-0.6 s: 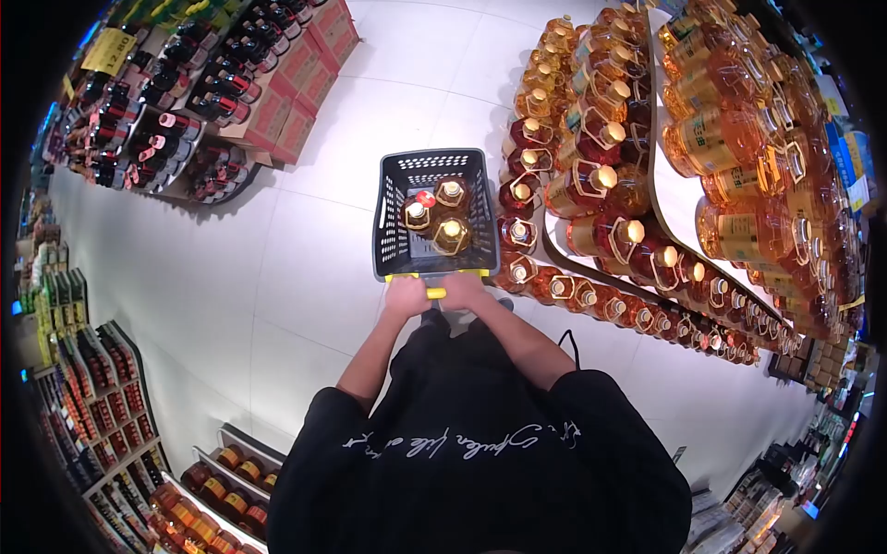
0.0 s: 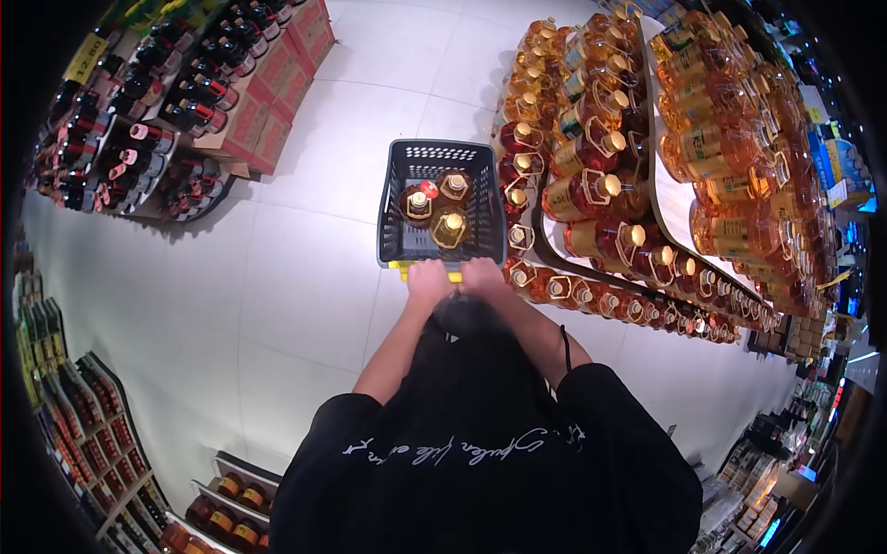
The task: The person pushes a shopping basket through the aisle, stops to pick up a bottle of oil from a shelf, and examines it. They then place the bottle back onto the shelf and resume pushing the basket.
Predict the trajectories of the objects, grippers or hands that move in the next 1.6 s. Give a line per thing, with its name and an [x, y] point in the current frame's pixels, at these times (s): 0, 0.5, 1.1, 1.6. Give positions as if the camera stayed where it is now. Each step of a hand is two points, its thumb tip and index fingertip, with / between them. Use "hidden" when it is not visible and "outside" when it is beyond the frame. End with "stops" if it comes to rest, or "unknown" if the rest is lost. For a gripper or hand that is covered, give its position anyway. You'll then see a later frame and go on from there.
black shopping basket with yellow handle: [441, 205] [466, 159] [483, 87] [475, 41]
left hand: [446, 279]/[437, 274] [448, 231]/[441, 227] [460, 120]/[447, 132] [466, 63]/[453, 73]
right hand: [458, 281]/[467, 275] [468, 233]/[471, 232] [473, 140]/[476, 140] [478, 88]/[483, 88]

